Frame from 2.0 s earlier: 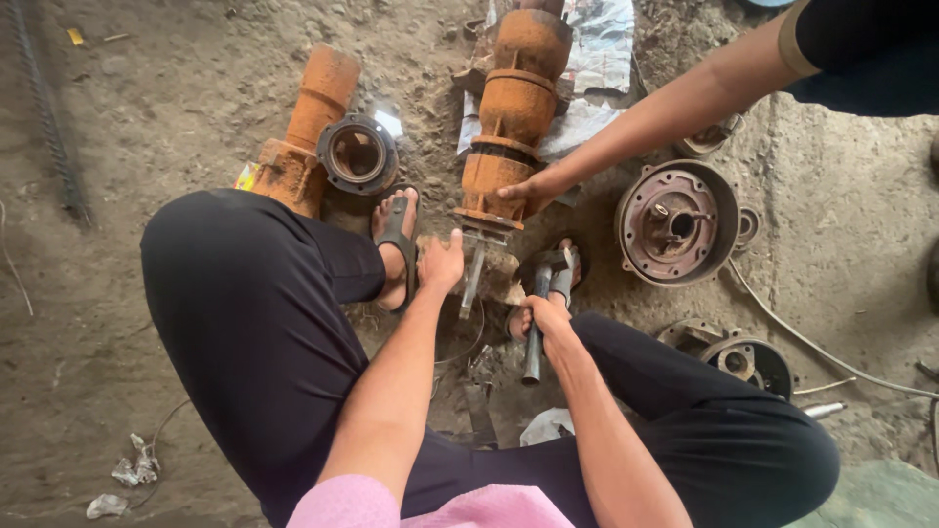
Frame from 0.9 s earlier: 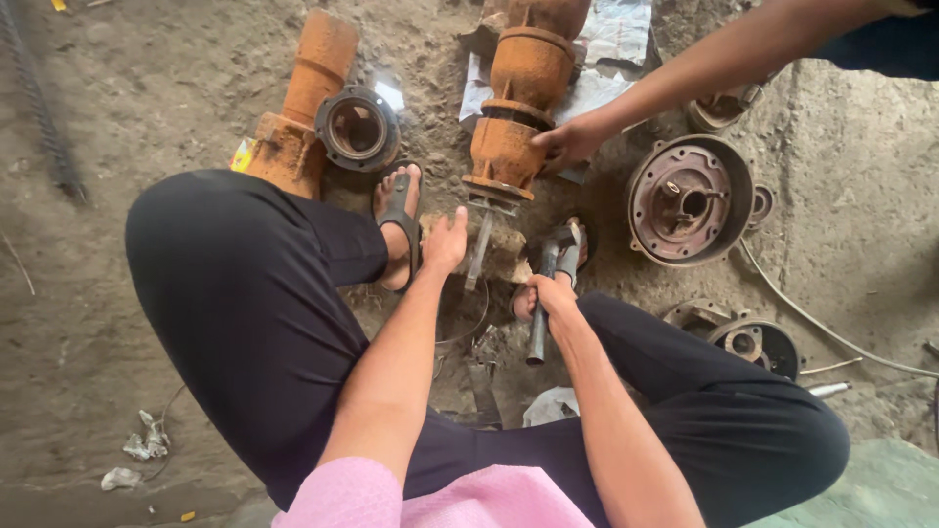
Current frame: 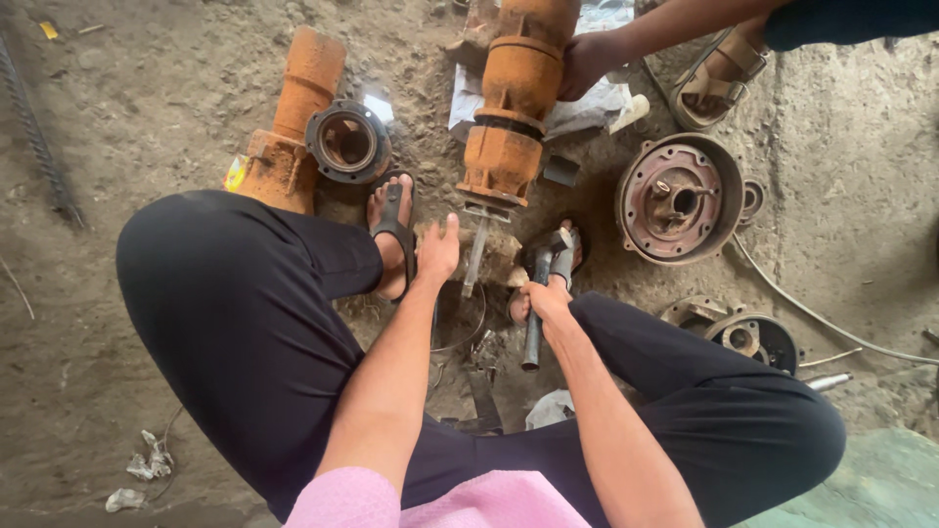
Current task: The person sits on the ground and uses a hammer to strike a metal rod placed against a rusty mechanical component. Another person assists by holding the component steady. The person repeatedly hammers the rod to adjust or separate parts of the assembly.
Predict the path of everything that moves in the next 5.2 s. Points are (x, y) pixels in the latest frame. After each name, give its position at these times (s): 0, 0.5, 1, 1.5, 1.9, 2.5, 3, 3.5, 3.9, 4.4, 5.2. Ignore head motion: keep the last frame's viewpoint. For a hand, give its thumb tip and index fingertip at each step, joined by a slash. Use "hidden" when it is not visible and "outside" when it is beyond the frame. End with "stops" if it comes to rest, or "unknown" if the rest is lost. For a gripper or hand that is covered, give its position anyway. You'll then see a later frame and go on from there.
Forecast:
metal-handled sledge hammer: (538, 286) (539, 287) (541, 284) (547, 291) (539, 286) (546, 276) (567, 268) (583, 194) (585, 216) (578, 224) (578, 224)
rough wooden block: (481, 254) (481, 254) (472, 250) (475, 245) (471, 232) (472, 231) (485, 224) (483, 225) (483, 225) (470, 217) (469, 206)
rusty pump assembly with shaft: (518, 95) (518, 95) (518, 95) (518, 95) (518, 95) (518, 95) (518, 95) (526, 49) (528, 38) (533, 23) (533, 38)
left hand: (457, 206)/(435, 211) (454, 205)/(431, 205) (437, 245)/(424, 273) (452, 233)/(445, 253) (444, 213)/(450, 250) (421, 235)/(469, 264) (431, 224)/(472, 250) (466, 240)/(454, 254) (464, 242)/(461, 262) (468, 230)/(452, 249) (459, 245)/(463, 265)
right hand: (515, 274)/(521, 279) (515, 275)/(520, 281) (522, 275)/(527, 278) (530, 289)/(540, 287) (517, 286)/(525, 295) (528, 280)/(531, 285) (548, 264)/(550, 273) (562, 184)/(563, 197) (571, 223)/(587, 231) (492, 250)/(526, 198) (485, 254)/(509, 200)

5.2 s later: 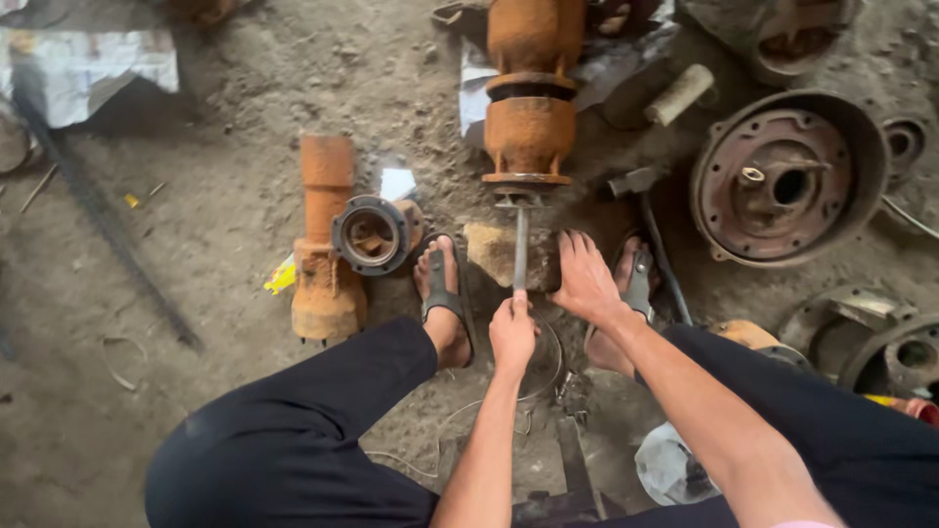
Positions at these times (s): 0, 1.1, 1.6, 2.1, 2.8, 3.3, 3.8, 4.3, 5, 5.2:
metal-handled sledge hammer: (654, 242) (658, 229) (669, 249) (601, 392) (607, 388) (580, 345) (571, 249) (561, 253) (546, 253) (570, 239)
rusty pump assembly with shaft: (533, 76) (529, 85) (531, 68) (534, 138) (534, 116) (514, 104) stops
left hand: (519, 292)/(530, 309) (530, 292)/(541, 307) (527, 277)/(522, 285) (536, 299)/(526, 292) (514, 296)/(505, 290) (502, 262)/(499, 257) (537, 284)/(497, 237) (532, 295)/(494, 243) (523, 288)/(496, 243) (523, 294)/(494, 243)
right hand: (551, 295)/(564, 231) (634, 234)/(673, 216) (652, 218)/(649, 238) (575, 333)/(588, 353) (581, 335)/(595, 355) (556, 316)/(567, 344) (561, 264)/(583, 253) (547, 258)/(574, 242) (536, 266)/(563, 248) (556, 255)/(588, 245)

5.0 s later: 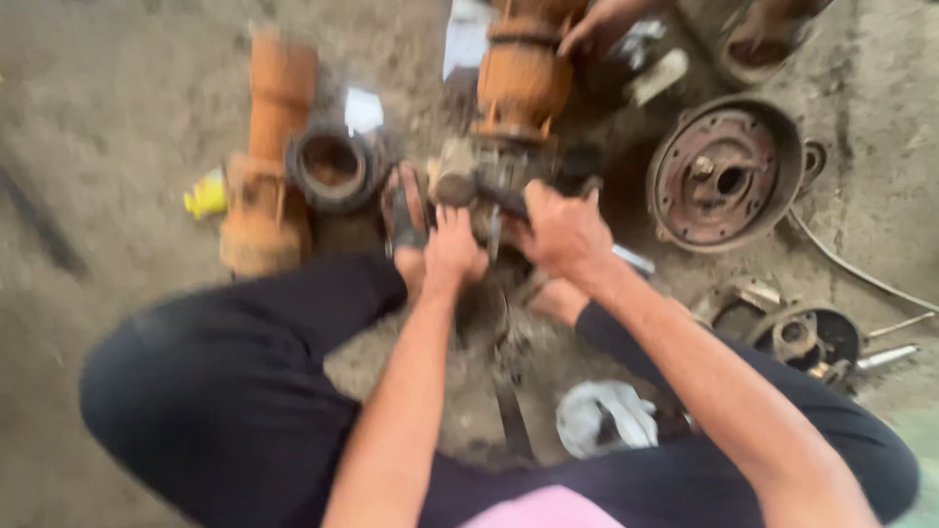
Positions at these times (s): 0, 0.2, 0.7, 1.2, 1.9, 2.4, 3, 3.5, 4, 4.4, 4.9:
metal-handled sledge hammer: (521, 205) (539, 197) (579, 242) (572, 245) (558, 252) (530, 233) (551, 236) (532, 236) (585, 253) (570, 236) (580, 240)
rough wooden block: (477, 205) (478, 204) (496, 212) stops
rusty pump assembly with shaft: (528, 37) (528, 37) (546, 51) (540, 54) (530, 67) (518, 87) (517, 98) (528, 37) stops
left hand: (476, 245)/(455, 196) (476, 251)/(453, 196) (500, 137)/(457, 105) (505, 140)/(478, 130) (509, 135)/(479, 123) (510, 127)/(482, 128) (506, 124)/(484, 125) (504, 119)/(490, 119) (513, 127)/(488, 115) (512, 126)/(486, 111) (528, 146)/(458, 100)
right hand: (508, 218)/(537, 202) (523, 212)/(554, 206) (606, 214)/(578, 228) (594, 216)/(567, 230) (560, 215)/(540, 239) (533, 232)/(519, 245) (535, 231)/(519, 245) (525, 214)/(527, 212) (610, 216)/(576, 231) (583, 201)/(559, 222) (591, 215)/(571, 237)

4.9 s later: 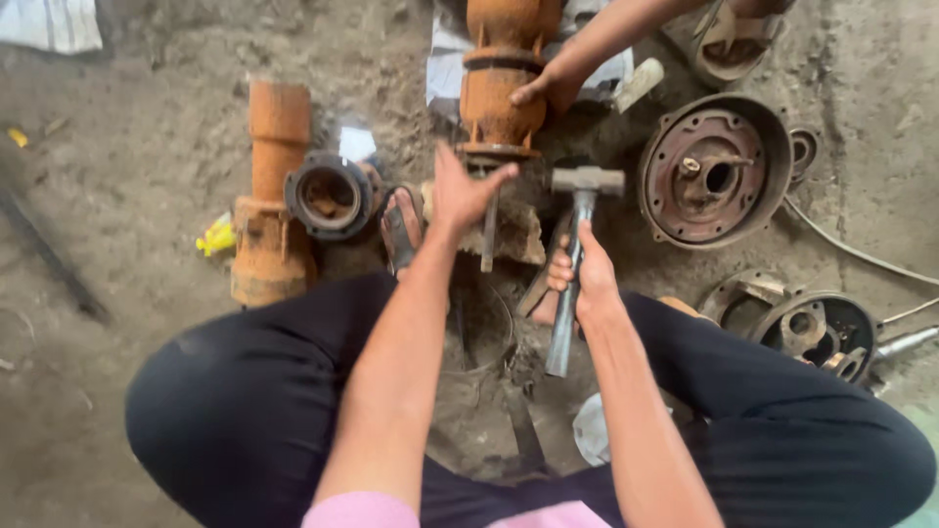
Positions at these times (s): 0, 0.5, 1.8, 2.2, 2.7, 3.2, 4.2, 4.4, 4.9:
metal-handled sledge hammer: (577, 246) (585, 260) (579, 260) (576, 263) (555, 254) (547, 230) (517, 223) stops
rough wooden block: (496, 227) (496, 227) (496, 227) (496, 227) (496, 227) (477, 220) stops
left hand: (516, 160)/(446, 124) (519, 176)/(481, 158) (510, 189)/(508, 176) (532, 188)/(470, 173) (489, 191)/(462, 179) (457, 198)/(448, 178) (449, 193)/(450, 168) (462, 203)/(446, 175) (464, 204)/(448, 188)
right hand: (586, 221)/(568, 245) (595, 233)/(577, 258) (586, 236)/(571, 257) (584, 237)/(567, 259) (558, 238)/(545, 257) (526, 244)/(546, 217) (510, 239)/(529, 229) (510, 238)/(530, 223) (507, 239)/(526, 236)

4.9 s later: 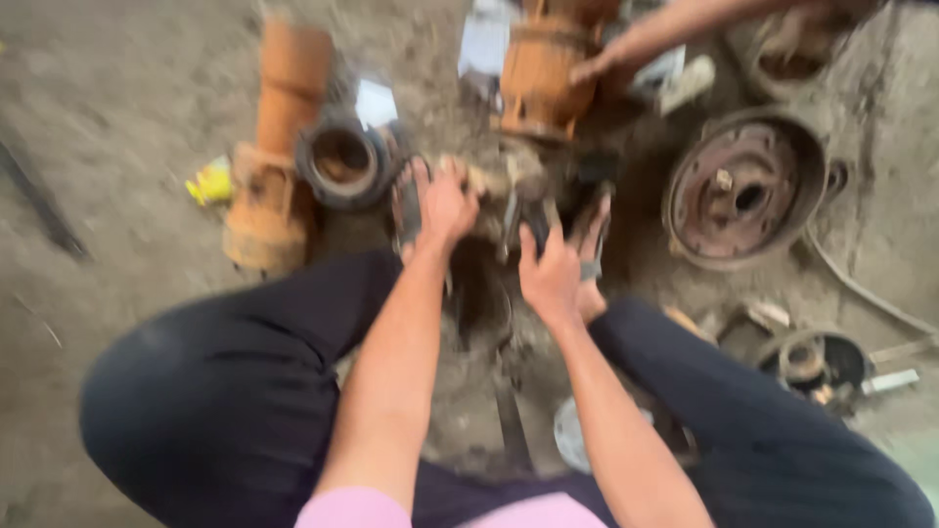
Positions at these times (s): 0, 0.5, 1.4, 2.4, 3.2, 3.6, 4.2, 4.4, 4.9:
metal-handled sledge hammer: (536, 223) (557, 218) (561, 235) (557, 202) (558, 208) (557, 214) (570, 204) (551, 204) (568, 214)
right hand: (524, 232)/(542, 231) (537, 236)/(576, 209) (542, 233)/(560, 210) (545, 218)/(561, 215) (544, 216)/(562, 215) (544, 221)/(560, 220) (553, 217)/(564, 210) (538, 212)/(569, 202) (552, 224)/(563, 223)

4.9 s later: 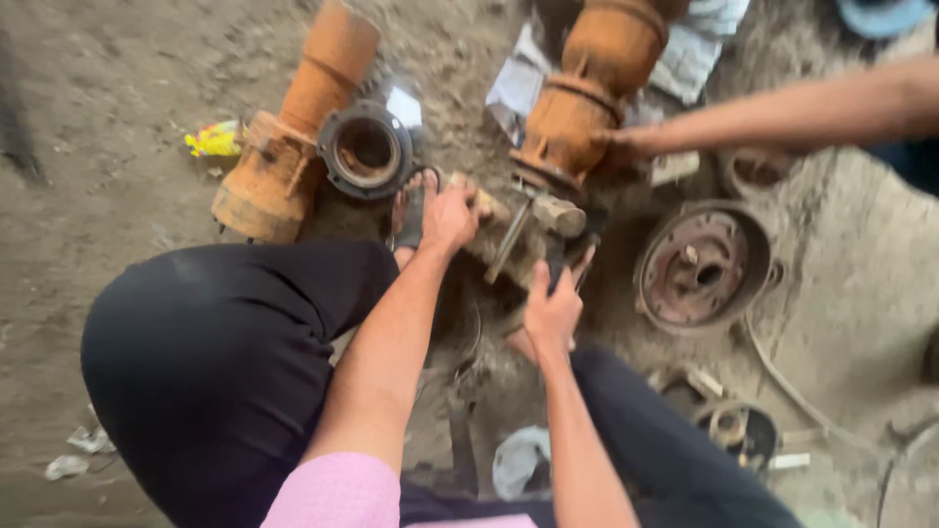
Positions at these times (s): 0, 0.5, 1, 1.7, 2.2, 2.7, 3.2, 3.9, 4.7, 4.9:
metal-handled sledge hammer: (555, 257) (561, 260) (557, 282) (588, 324) (614, 254) (751, 180) (612, 231) (649, 272) (820, 238) (787, 213)
left hand: (488, 206)/(476, 187) (489, 206)/(476, 188) (489, 205)/(473, 192) (498, 141)/(486, 137) (530, 149)/(541, 141) (525, 157)/(537, 154) (522, 157)/(531, 163) (523, 161)/(530, 165) (529, 163)/(536, 171) (521, 165)/(534, 172)
right hand: (540, 263)/(547, 265) (545, 258)/(581, 245) (564, 266)/(547, 289) (590, 299)/(575, 321) (608, 236)/(598, 249) (752, 197)/(715, 213) (650, 220)/(631, 228) (646, 259)/(634, 278) (818, 260)/(792, 266) (731, 226)/(693, 250)

